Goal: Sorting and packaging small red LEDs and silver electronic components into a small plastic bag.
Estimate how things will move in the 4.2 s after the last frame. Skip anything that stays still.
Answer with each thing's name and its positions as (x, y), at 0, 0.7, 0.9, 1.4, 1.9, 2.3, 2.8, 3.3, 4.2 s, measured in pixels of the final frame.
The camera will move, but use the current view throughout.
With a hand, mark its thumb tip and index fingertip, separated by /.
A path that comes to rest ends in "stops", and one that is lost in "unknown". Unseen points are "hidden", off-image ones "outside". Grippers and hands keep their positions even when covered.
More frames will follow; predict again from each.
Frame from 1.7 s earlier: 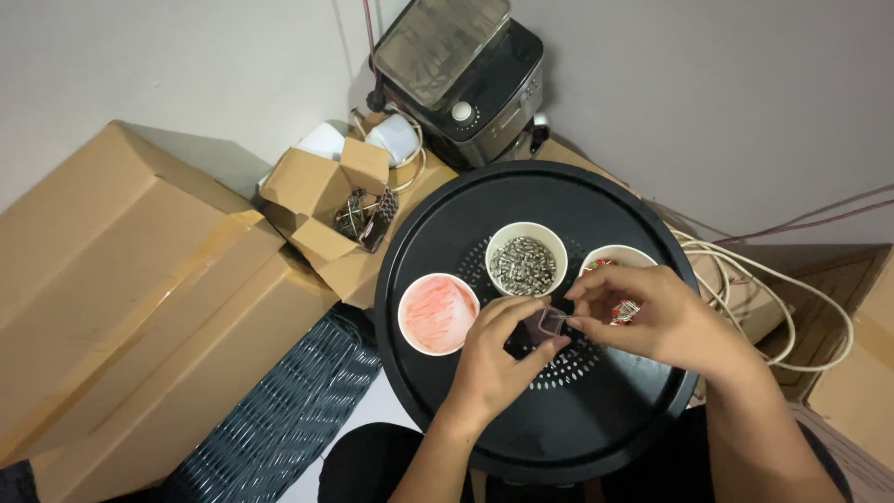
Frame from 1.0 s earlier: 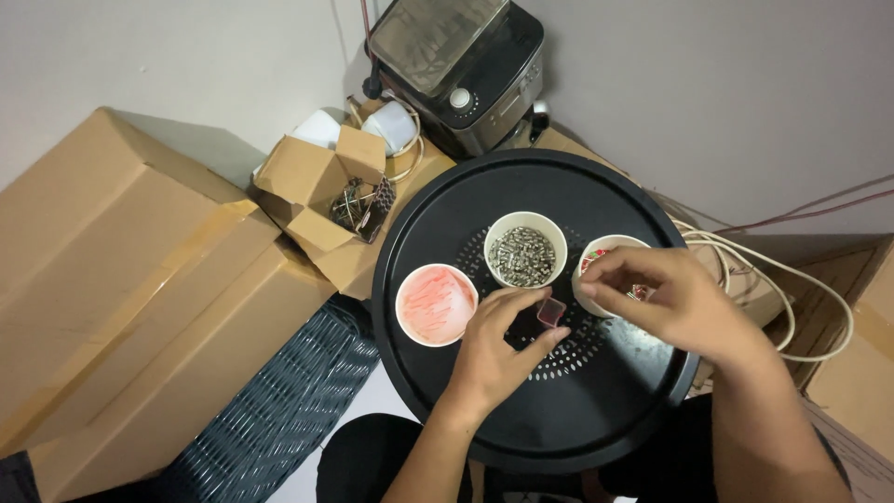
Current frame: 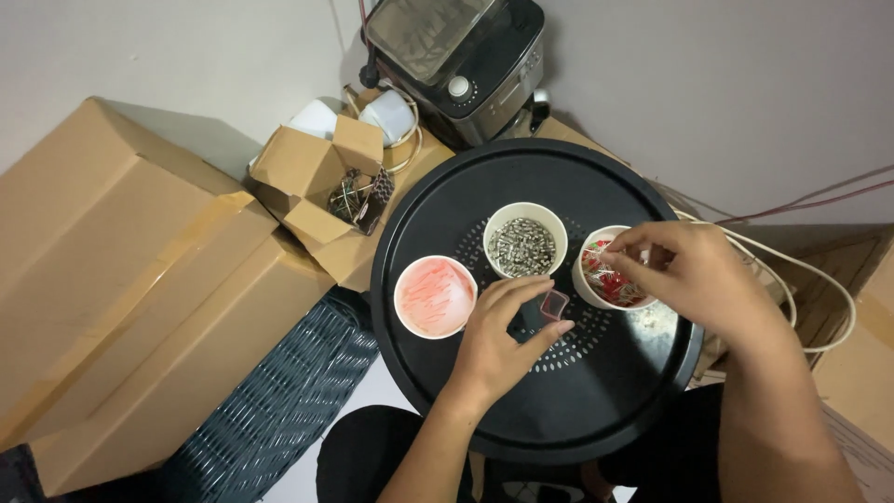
small red LED: hidden hidden hidden (591, 275) (555, 301) (553, 305) hidden hidden hidden
right hand: (608, 262)/(609, 257) (604, 286)/(601, 294) (615, 277)/(607, 280) (597, 286)/(585, 264) (563, 312)/(555, 300) (565, 312)/(559, 300) (573, 297)/(563, 289) (612, 286)/(612, 283) (609, 281)/(611, 290)

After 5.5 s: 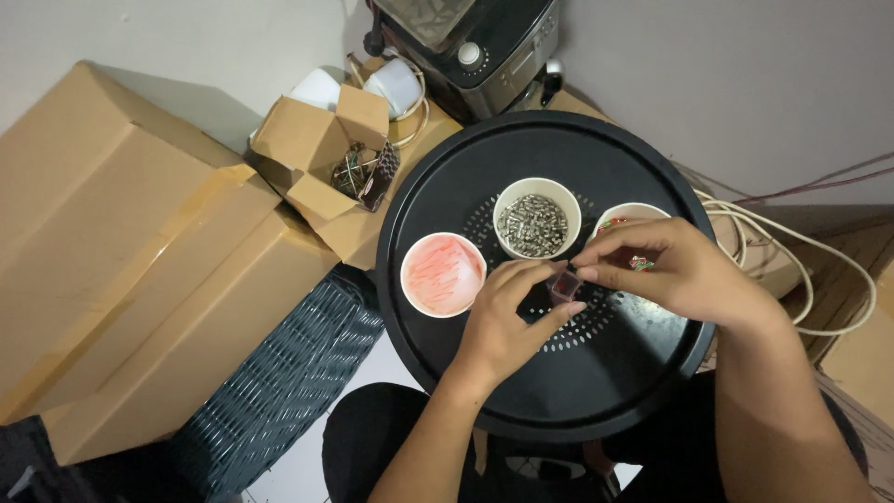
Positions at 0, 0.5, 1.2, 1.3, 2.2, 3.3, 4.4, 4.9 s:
small red LED: hidden hidden hidden hidden (610, 243) (578, 268) hidden hidden
left hand: (579, 306)/(564, 266) (579, 306)/(565, 263) (576, 306)/(551, 241) (576, 305)/(556, 246) (578, 305)/(566, 264) (577, 306)/(560, 248) (570, 297)/(557, 243) (553, 279)/(552, 237)
right hand: (583, 277)/(574, 269) (587, 277)/(577, 266) (581, 277)/(567, 272) (591, 267)/(578, 260) (625, 254)/(614, 260) (584, 285)/(579, 269) (590, 275)/(574, 251) (584, 279)/(581, 279)

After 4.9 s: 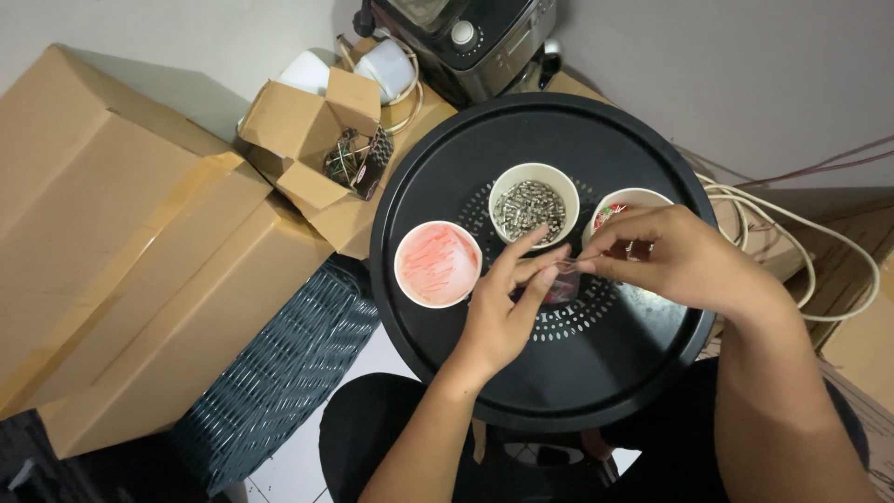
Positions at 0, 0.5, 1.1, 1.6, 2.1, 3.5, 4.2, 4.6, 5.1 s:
small clear zip bag: (563, 282) (566, 279) (566, 279) (565, 278) (564, 279) (556, 252) (557, 256) (556, 262) (553, 295)
left hand: (552, 269)/(550, 226) (547, 268)/(551, 271) (561, 275)/(562, 266) (562, 276)/(564, 275) (557, 274)/(561, 271) (555, 276)/(548, 263) (550, 269)/(550, 257) (546, 268)/(549, 263) (553, 284)/(543, 250)
right hand: (583, 269)/(580, 269) (578, 269)/(580, 276) (578, 279)/(577, 277) (574, 282)/(570, 281) (575, 285)/(571, 282) (572, 274)/(568, 276) (577, 259)/(568, 261) (569, 262)/(557, 267) (567, 303)/(569, 304)

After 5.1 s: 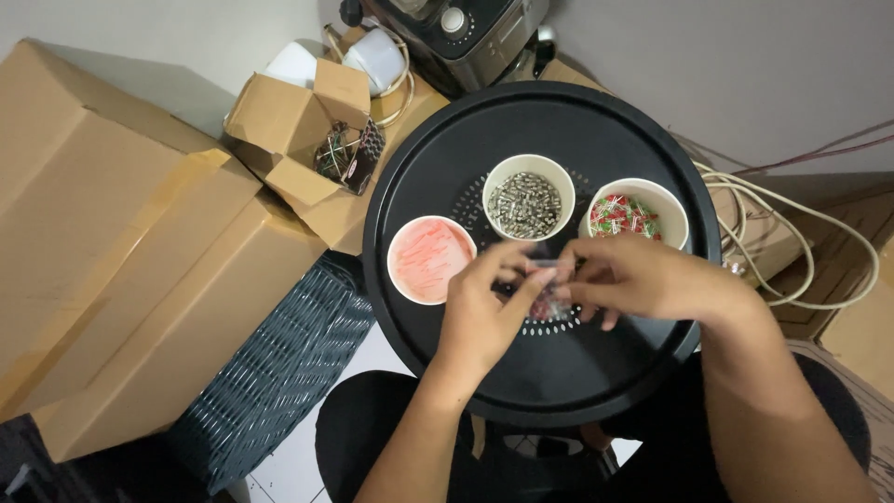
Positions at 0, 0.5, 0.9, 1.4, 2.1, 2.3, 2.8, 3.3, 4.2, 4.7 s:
small clear zip bag: (546, 289) (552, 346) (550, 345) (554, 360) (553, 376) stops
left hand: (546, 278)/(536, 243) (543, 328)/(545, 319) (540, 323)/(544, 316) (535, 331)/(541, 324) (536, 344)/(536, 341) (535, 338)/(534, 342) (539, 302)/(542, 301) (470, 249)/(471, 251) (442, 250)/(432, 255) (447, 241)/(435, 243)
right hand: (561, 297)/(563, 297) (568, 324)/(568, 332) (566, 321)/(564, 323) (569, 333)/(566, 332) (569, 350)/(566, 355) (568, 343)/(568, 347) (556, 309)/(557, 312) (541, 286)/(536, 281) stops

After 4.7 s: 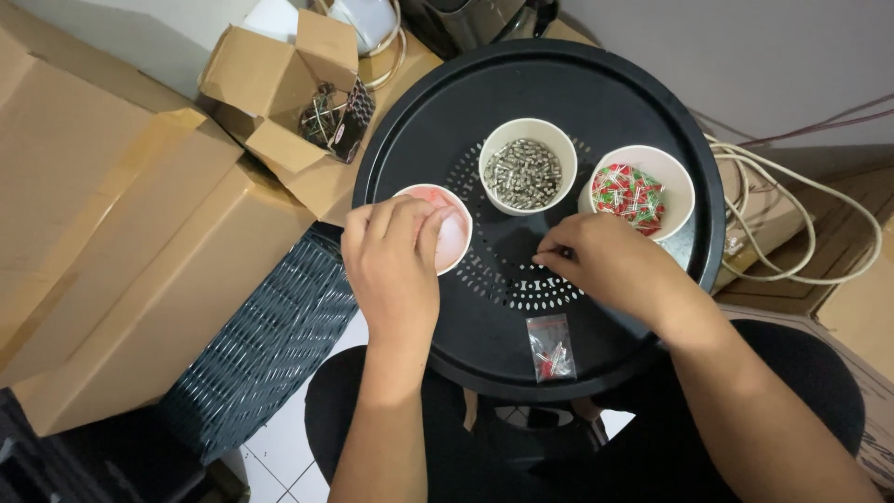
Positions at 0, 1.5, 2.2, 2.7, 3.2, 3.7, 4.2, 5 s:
small clear zip bag: (439, 212) (530, 250) (551, 244) (547, 257) (555, 254) (549, 247) (554, 240) (548, 238)
left hand: (444, 211)/(431, 213) (507, 243)/(529, 216) (539, 243)/(540, 229) (547, 246)/(542, 231) (545, 249)/(547, 241) (555, 258)/(537, 259) (574, 267)/(552, 224) (546, 241)/(533, 240)
right hand: (543, 258)/(540, 254) (540, 265)/(516, 232) (566, 248)/(554, 241) (569, 248)/(555, 233) (574, 250)/(561, 240) (574, 254)/(557, 236) (569, 252)/(550, 218) (568, 239)/(552, 231)

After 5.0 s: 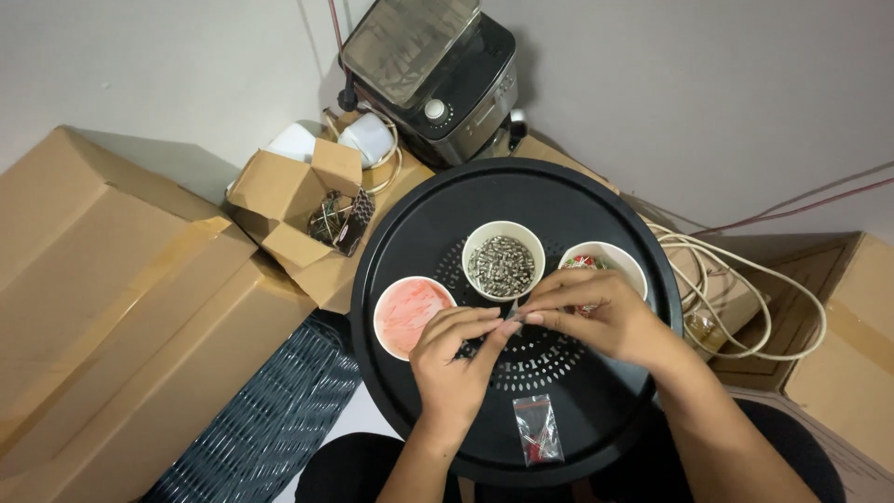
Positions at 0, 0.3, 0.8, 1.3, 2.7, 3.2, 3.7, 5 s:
small clear zip bag: (514, 320) (525, 329) (520, 339) (519, 327) stops
small red LED: hidden hidden hidden hidden hidden (566, 274) (564, 269) (523, 322)
left hand: (512, 323)/(502, 322) (518, 330)/(518, 306) (515, 325)/(511, 322) (533, 340)/(514, 306) (540, 344)/(516, 301) stops
right hand: (530, 321)/(517, 314) (536, 322)/(521, 311) (534, 326)/(523, 321) (535, 332)/(519, 314) (568, 294)/(563, 285) (573, 290)/(568, 275) (568, 285)/(564, 271) (533, 330)/(526, 317)

